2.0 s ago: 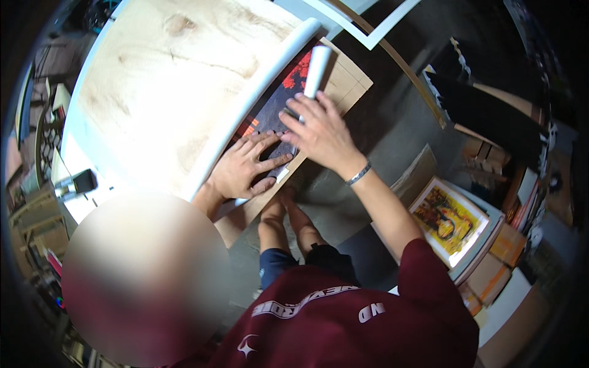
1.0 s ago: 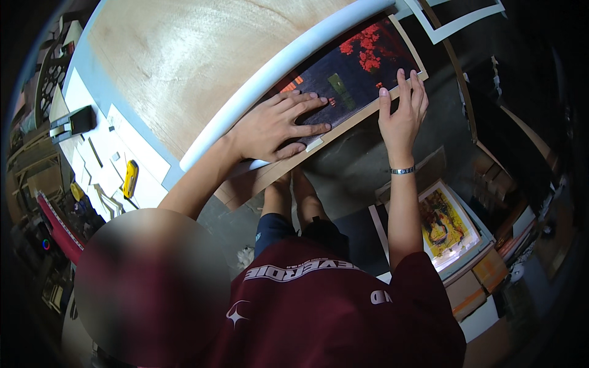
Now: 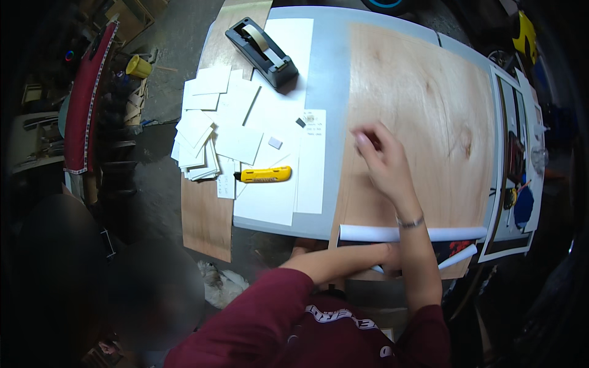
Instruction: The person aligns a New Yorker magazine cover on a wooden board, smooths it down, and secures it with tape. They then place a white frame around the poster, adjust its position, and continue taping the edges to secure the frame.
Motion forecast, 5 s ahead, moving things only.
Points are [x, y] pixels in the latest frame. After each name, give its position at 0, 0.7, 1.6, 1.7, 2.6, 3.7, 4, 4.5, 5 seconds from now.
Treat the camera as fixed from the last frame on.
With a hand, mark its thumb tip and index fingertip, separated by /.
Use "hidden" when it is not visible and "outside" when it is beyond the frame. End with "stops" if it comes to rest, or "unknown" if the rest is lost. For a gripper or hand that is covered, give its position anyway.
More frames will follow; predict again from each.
New Yorker poster: [414, 244] [423, 248] [415, 231] [416, 230] [427, 199] [440, 161] [439, 157] [437, 146] [445, 141]
piece of masking tape: hidden [290, 55] hidden hidden [441, 133] [443, 64] [449, 65] [462, 68] [460, 64]
left hand: [400, 273]/[419, 267] [431, 264]/[442, 249] [386, 270]/[408, 258] [386, 269]/[408, 258] [440, 254]/[436, 253] [446, 249]/[440, 251] [455, 148]/[451, 142] [441, 77]/[434, 60] [424, 59]/[404, 55]
right hand: [358, 136]/[355, 136] [296, 65]/[300, 68] [420, 229]/[430, 206] [421, 224]/[431, 201] [432, 154]/[441, 128] [444, 80]/[449, 61] [447, 81]/[455, 61] [462, 76]/[464, 66] [458, 74]/[460, 60]

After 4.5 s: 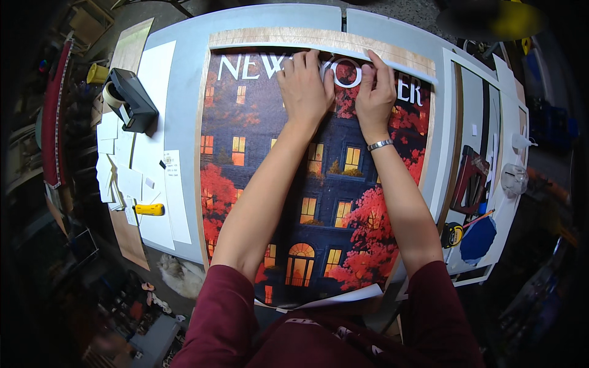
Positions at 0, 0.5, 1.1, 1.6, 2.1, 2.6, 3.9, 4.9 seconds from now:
piece of masking tape: [363, 55] [346, 52] [291, 44] [273, 42] [269, 50] [275, 48] [462, 36] [422, 73]
left hand: [330, 73]/[315, 52] [289, 57]/[260, 60] [280, 65]/[258, 64] [276, 63]/[263, 61] [275, 64]/[264, 61] [275, 64]/[264, 61] [271, 65]/[260, 65] [280, 65]/[254, 65]
right hand: [360, 67]/[366, 52] [342, 68]/[343, 46] [310, 67]/[296, 39] [294, 67]/[274, 39] [286, 73]/[270, 43] [293, 72]/[274, 42] [431, 42]/[449, 33] [413, 59]/[413, 51]

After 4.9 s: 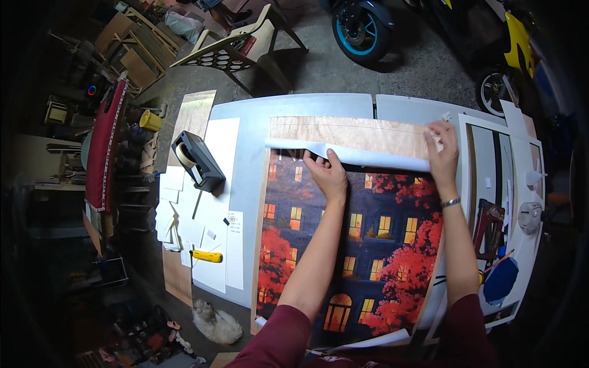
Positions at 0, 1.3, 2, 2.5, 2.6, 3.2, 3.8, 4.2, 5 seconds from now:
New Yorker poster: [348, 241] [353, 240] [354, 236] [353, 236] [353, 237] [353, 234] [354, 233] stops
piece of masking tape: [439, 144] [369, 161] [368, 158] [365, 153] [365, 152] [380, 146] [370, 118] stops
left hand: [329, 148]/[307, 146] [361, 154]/[360, 156] [359, 152]/[358, 154] [361, 150]/[362, 146] [361, 151]/[362, 147] [360, 149]/[361, 146] [376, 151]/[368, 129] [383, 153]/[370, 128] [383, 155]/[365, 125]
right hand: [430, 133]/[430, 126] [384, 185]/[372, 162] [378, 180]/[377, 166] [364, 162]/[365, 158] [364, 162]/[364, 158] [382, 149]/[381, 150] [373, 114]/[380, 113] [375, 117]/[379, 114] [371, 113]/[373, 112]

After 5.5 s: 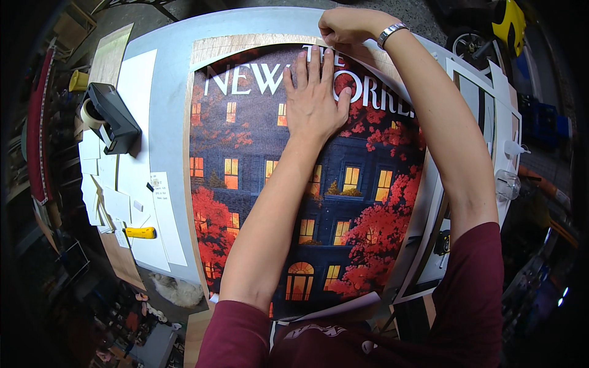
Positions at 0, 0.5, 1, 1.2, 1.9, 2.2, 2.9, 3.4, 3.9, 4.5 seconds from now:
New Yorker poster: [309, 184] [309, 186] [312, 185] [308, 187] [283, 178] [282, 178] [308, 182] stops
left hand: [348, 89]/[328, 50] [348, 88]/[328, 51] [349, 88]/[329, 51] [348, 89]/[327, 52] [354, 90]/[325, 56] [350, 91]/[318, 56] [346, 88]/[320, 55] [345, 89]/[318, 56] [301, 75]/[269, 45] [276, 73]/[233, 42]
right hand: [334, 42]/[332, 38] [332, 44]/[332, 41] [328, 41]/[330, 38] [327, 44]/[327, 40] [332, 47]/[338, 47] [329, 51]/[333, 49] [345, 51]/[349, 49] [364, 94]/[386, 73] [367, 95]/[401, 71] [370, 95]/[396, 68]

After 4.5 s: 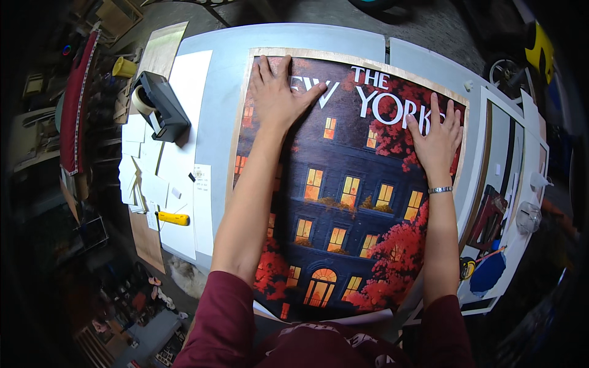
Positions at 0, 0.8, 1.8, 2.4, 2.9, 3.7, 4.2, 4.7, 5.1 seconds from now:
New Yorker poster: [345, 193] [340, 193] [346, 195] [343, 195] [327, 186] [353, 183] [352, 195] stops
piece of masking tape: hidden hidden hidden hidden hidden [156, 126] [384, 48] [371, 65] [368, 65]
left hand: [324, 88]/[285, 55] [312, 87]/[281, 54] [321, 88]/[286, 56] [365, 97]/[371, 80] [394, 109]/[380, 77] [405, 102]/[389, 72] [400, 107]/[387, 74] [394, 106]/[384, 74] [395, 107]/[383, 75]
right hand: [408, 118]/[434, 93] [417, 122]/[448, 100] [426, 124]/[454, 104] [422, 125]/[453, 103] [433, 113]/[448, 96] [158, 135]/[164, 134] [393, 60]/[392, 45] [371, 57]/[380, 62] [367, 58]/[379, 59]

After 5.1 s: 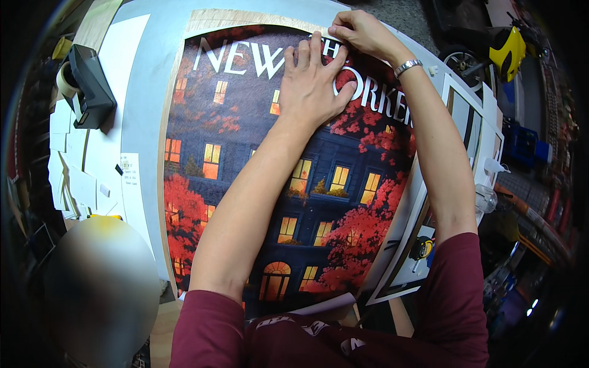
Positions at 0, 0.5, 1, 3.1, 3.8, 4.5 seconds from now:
piece of masking tape: hidden hidden hidden hidden [100, 88] [290, 326]
left hand: [353, 83]/[343, 48] [351, 82]/[342, 47] [351, 83]/[344, 47] [262, 286]/[282, 284] [278, 302]/[291, 291] [255, 302]/[279, 301]
right hand: [327, 29]/[340, 31] [325, 35]/[353, 25] [329, 36]/[356, 27] [220, 266]/[235, 261] [103, 98]/[110, 96] [288, 328]/[295, 324]

